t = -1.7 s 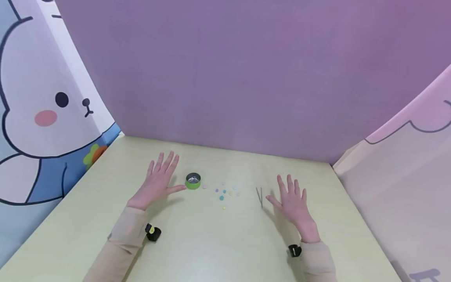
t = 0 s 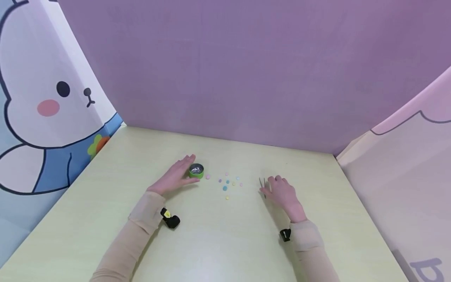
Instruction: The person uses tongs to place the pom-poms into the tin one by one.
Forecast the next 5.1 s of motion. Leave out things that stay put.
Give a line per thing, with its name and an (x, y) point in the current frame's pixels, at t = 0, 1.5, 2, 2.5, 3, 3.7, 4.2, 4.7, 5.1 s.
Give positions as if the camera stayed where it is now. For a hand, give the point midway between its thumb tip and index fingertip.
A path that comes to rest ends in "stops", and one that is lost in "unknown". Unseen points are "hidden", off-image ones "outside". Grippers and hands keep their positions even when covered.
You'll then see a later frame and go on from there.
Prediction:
metal tweezers: (263, 186) (262, 182) (259, 179) (253, 180) (247, 185) (247, 185) (248, 185) (243, 180) (231, 176)
small pink pom-pom: (241, 185) (241, 185) (241, 185) (241, 185) (241, 185) (241, 185) (242, 184) (236, 179) (225, 176)
right hand: (265, 186) (264, 186) (261, 183) (255, 184) (251, 189) (251, 188) (253, 188) (248, 183) (238, 179)

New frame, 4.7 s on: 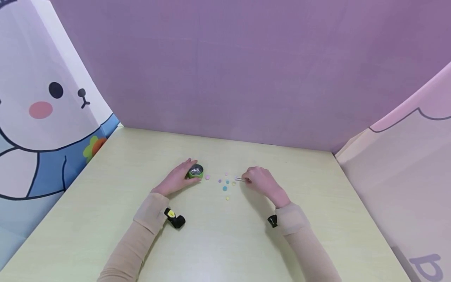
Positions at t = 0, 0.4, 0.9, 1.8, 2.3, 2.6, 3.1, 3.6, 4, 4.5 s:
metal tweezers: (242, 179) (231, 176) (218, 173) (206, 168) (206, 169) (206, 168) (213, 168) (226, 169) (236, 173) (243, 178)
small pink pom-pom: (236, 179) (225, 176) (211, 172) (200, 169) hidden hidden hidden hidden hidden hidden
right hand: (248, 183) (237, 179) (223, 175) (209, 172) (206, 172) (208, 172) (217, 172) (232, 171) (241, 175) (248, 181)

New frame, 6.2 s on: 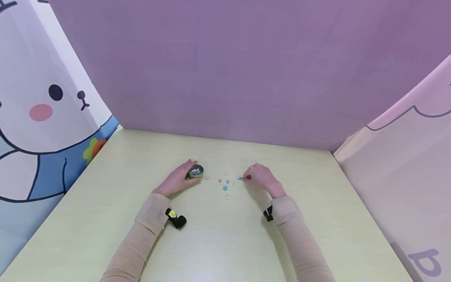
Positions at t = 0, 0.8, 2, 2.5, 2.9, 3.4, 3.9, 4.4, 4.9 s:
metal tweezers: (244, 178) (240, 175) (229, 172) (222, 169) (214, 167) (207, 168) (207, 170) (209, 169) (221, 171)
pale blue pom-pom: (238, 178) (234, 175) (223, 172) (216, 169) (207, 167) (200, 169) (199, 171) hidden hidden
right hand: (245, 181) (243, 178) (235, 173) (227, 171) (220, 170) (210, 171) (207, 174) (211, 173) (227, 173)

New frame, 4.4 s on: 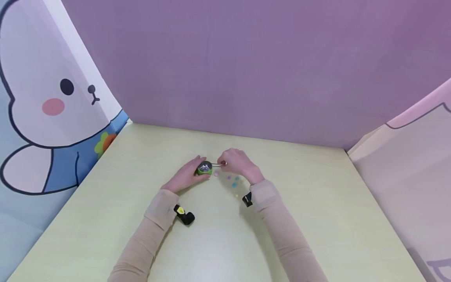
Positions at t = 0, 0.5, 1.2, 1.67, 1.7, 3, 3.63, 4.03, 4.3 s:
metal tweezers: (218, 164) (231, 166) (240, 170) (241, 171) (241, 171) (227, 166) (217, 165) (215, 166) (213, 167)
pale pink pom-pom: (236, 170) (236, 170) (236, 170) (236, 171) (236, 171) (221, 167) (211, 166) (208, 167) (207, 168)
right hand: (221, 169) (237, 169) (245, 172) (247, 172) (248, 172) (236, 166) (224, 168) (217, 169) (214, 169)

